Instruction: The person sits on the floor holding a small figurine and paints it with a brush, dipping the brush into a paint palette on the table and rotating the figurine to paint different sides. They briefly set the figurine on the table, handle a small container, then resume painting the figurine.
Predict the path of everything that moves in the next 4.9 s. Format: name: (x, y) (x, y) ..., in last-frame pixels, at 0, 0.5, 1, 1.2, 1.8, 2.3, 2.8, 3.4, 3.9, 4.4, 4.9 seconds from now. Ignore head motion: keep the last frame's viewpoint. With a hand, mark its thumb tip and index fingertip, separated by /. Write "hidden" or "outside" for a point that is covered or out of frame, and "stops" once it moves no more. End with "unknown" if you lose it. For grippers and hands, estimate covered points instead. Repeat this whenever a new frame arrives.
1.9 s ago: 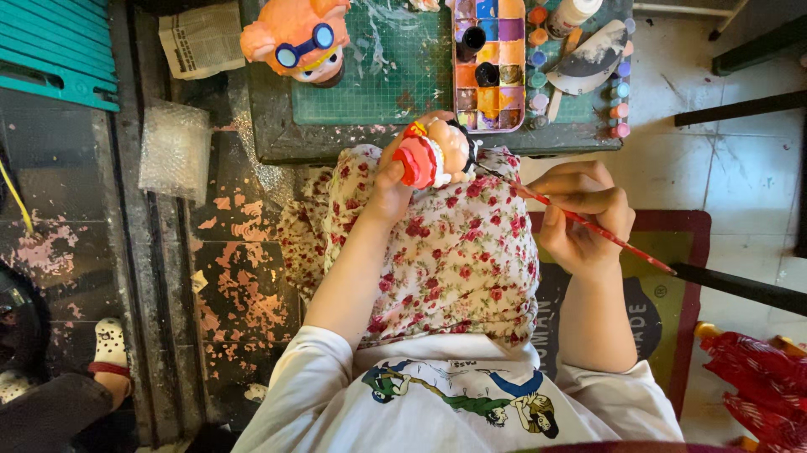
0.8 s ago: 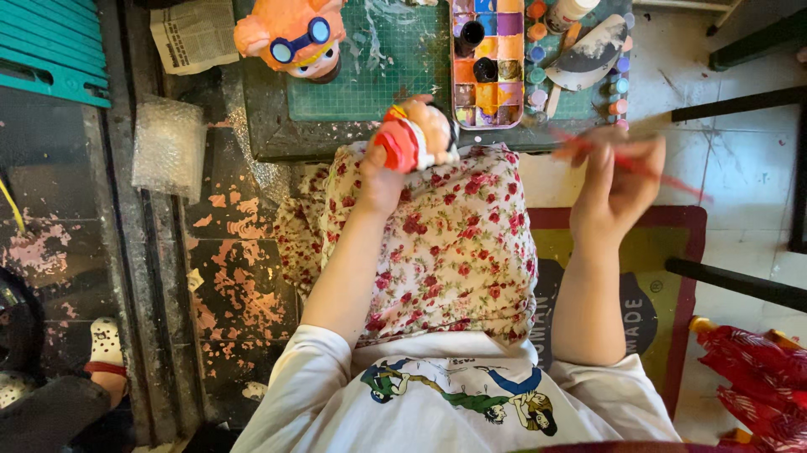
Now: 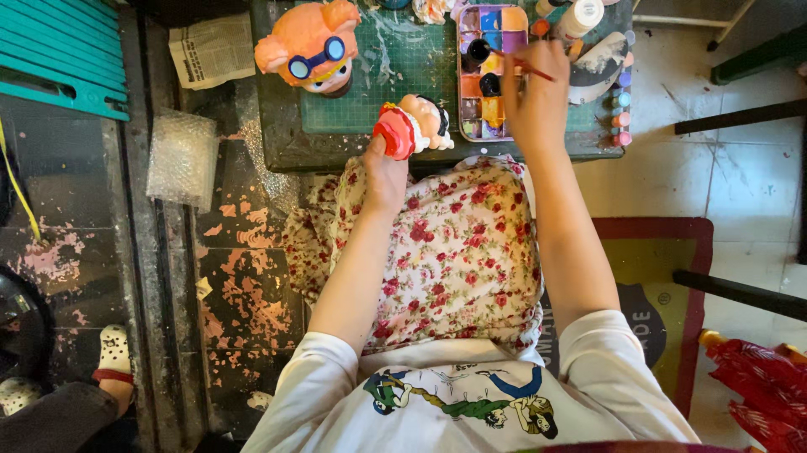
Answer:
small black-haired figurine in red and white: (414, 127) (417, 141) (416, 146) (415, 146) (415, 146) (415, 147) (415, 148) (414, 148) (411, 149) (403, 146) (402, 148)
thin red paintbrush: (520, 64) (564, 205) (543, 218) (542, 217) (542, 218) (542, 220) (542, 217) (542, 220) (540, 218) (571, 206) (547, 238)
left hand: (375, 136)/(398, 106) (378, 150)/(422, 110) (375, 156)/(423, 112) (375, 154)/(425, 111) (373, 157)/(424, 111) (373, 156)/(422, 112) (374, 158)/(422, 113) (373, 158)/(421, 113) (366, 158)/(423, 115) (349, 147)/(419, 114) (348, 153)/(410, 115)
right hand: (509, 58)/(518, 62) (533, 189)/(552, 188) (513, 190)/(528, 196) (513, 192)/(527, 197) (511, 192)/(527, 196) (510, 194)/(525, 201) (510, 194)/(529, 198) (509, 197)/(527, 202) (510, 196)/(526, 202) (551, 201)/(568, 197) (536, 226)/(547, 226)

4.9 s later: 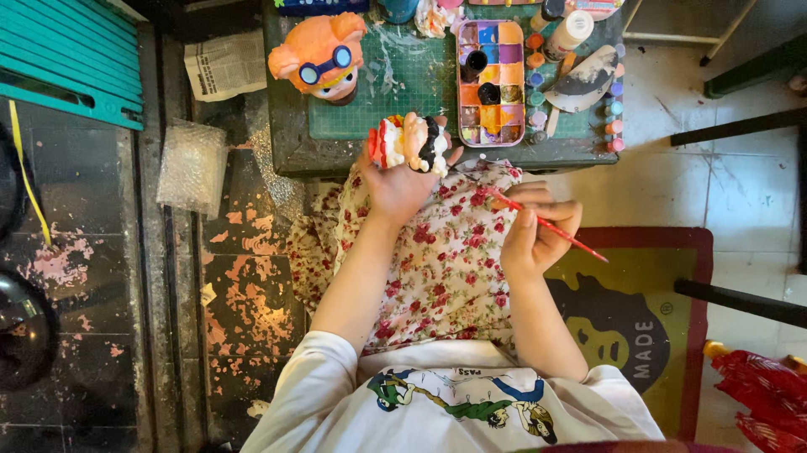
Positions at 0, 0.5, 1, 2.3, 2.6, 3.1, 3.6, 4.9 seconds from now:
small black-haired figurine in red and white: (409, 143) (428, 162) (444, 166) (467, 167) (465, 169) stops
thin red paintbrush: (540, 220) (553, 201) (516, 190) (601, 193) (611, 228) (579, 258) (580, 256) (593, 269)
left hand: (360, 147)/(416, 114) (399, 156)/(428, 115) (421, 206)/(421, 116) (459, 194)/(439, 148) (457, 188)/(432, 167) (458, 184)/(432, 175) (458, 182)/(433, 177) (456, 181)/(426, 169)
right hand: (529, 209)/(540, 209) (547, 198)/(537, 192) (447, 214)/(501, 194) (623, 214)/(603, 193) (605, 224)/(603, 218) (564, 247)/(579, 245) (561, 241)/(573, 240) (568, 250)/(586, 245)

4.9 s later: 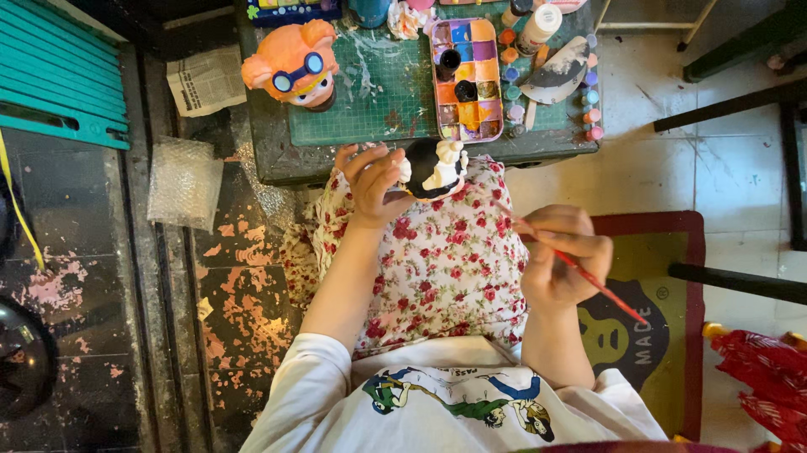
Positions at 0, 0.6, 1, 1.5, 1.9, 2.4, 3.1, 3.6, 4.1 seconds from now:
small black-haired figurine in red and white: (434, 169) (435, 170) (434, 171) (433, 170) (433, 171) (426, 179) stops
thin red paintbrush: (560, 257) (542, 258) (541, 259) (541, 258) (549, 253) (569, 238) (565, 250) stops
left hand: (432, 180)/(397, 170) (435, 185)/(398, 169) (435, 185)/(398, 170) (429, 186)/(398, 171) (431, 185)/(397, 170) (426, 194)/(388, 161) stops
right hand: (535, 240)/(553, 234) (522, 238)/(534, 236) (519, 241)/(532, 237) (520, 239)/(535, 236) (529, 236)/(546, 234) (550, 233)/(564, 226) (531, 237)/(546, 229) (529, 235)/(543, 228) (528, 231)/(544, 228)

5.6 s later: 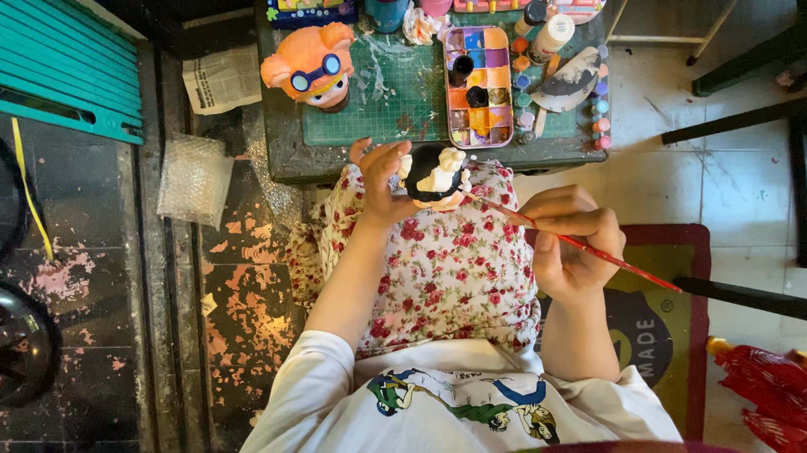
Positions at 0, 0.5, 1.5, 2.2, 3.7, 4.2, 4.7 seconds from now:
small black-haired figurine in red and white: (435, 177) (435, 178) (437, 170) (457, 156) (454, 156) (453, 165) (437, 159)
thin red paintbrush: (571, 242) (566, 243) (560, 235) (609, 206) (519, 165) stops
left hand: (437, 194)/(398, 158) (438, 193)/(399, 154) (442, 189)/(401, 151) (453, 189)/(433, 139) (451, 197)/(428, 118) (451, 200)/(431, 122) (420, 200)/(432, 130)
right hand: (537, 226)/(551, 221) (536, 227)/(550, 224) (535, 216)/(548, 215) (610, 204)/(614, 211) (453, 203)/(505, 170) (456, 206)/(511, 177) (446, 212)/(506, 182)

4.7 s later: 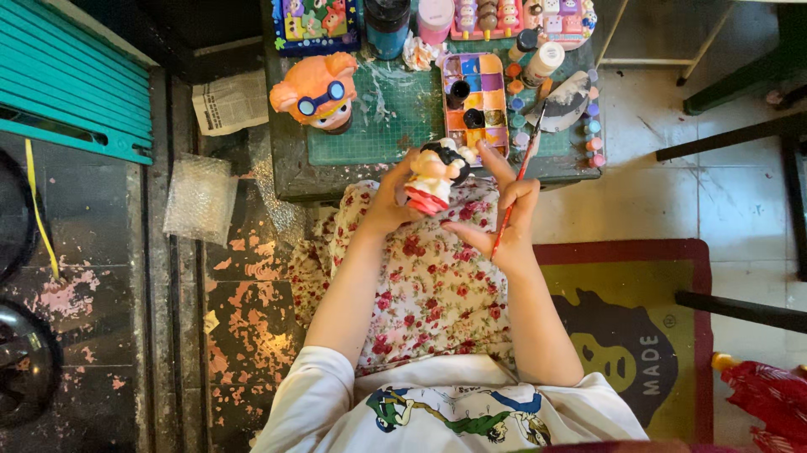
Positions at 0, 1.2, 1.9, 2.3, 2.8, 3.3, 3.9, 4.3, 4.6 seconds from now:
small black-haired figurine in red and white: (436, 176) (439, 163) (453, 167) (461, 166) (464, 143) (435, 119) (431, 120) (425, 117) (421, 115)
thin red paintbrush: (518, 181) (515, 151) (514, 152) (522, 158) (522, 160) (499, 118) (497, 116) (484, 121) (479, 120)
left hand: (420, 215)/(431, 149) (445, 196)/(410, 124) (448, 202)/(432, 139) (451, 200)/(428, 137) (448, 199)/(430, 119) (409, 123)/(386, 72) (428, 132)/(389, 81) (432, 133)/(384, 81) (429, 133)/(379, 86)
right hand: (445, 227)/(503, 198) (450, 198)/(502, 166) (448, 203)/(503, 167) (452, 200)/(509, 166) (445, 176)/(511, 153) (419, 150)/(479, 127) (422, 150)/(474, 131) (420, 147)/(465, 131) (415, 146)/(460, 130)

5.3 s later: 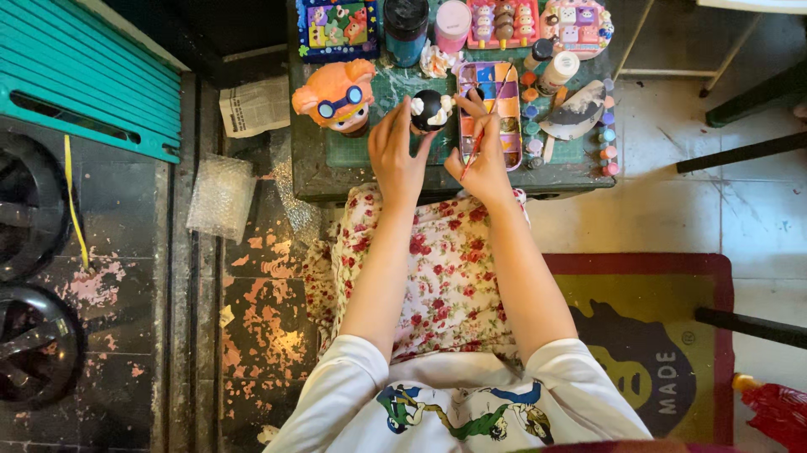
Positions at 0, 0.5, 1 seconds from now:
thin red paintbrush: (487, 121) (470, 126) (483, 115)
right hand: (455, 150)/(477, 135) (449, 153)/(463, 131) (459, 134)/(471, 122)

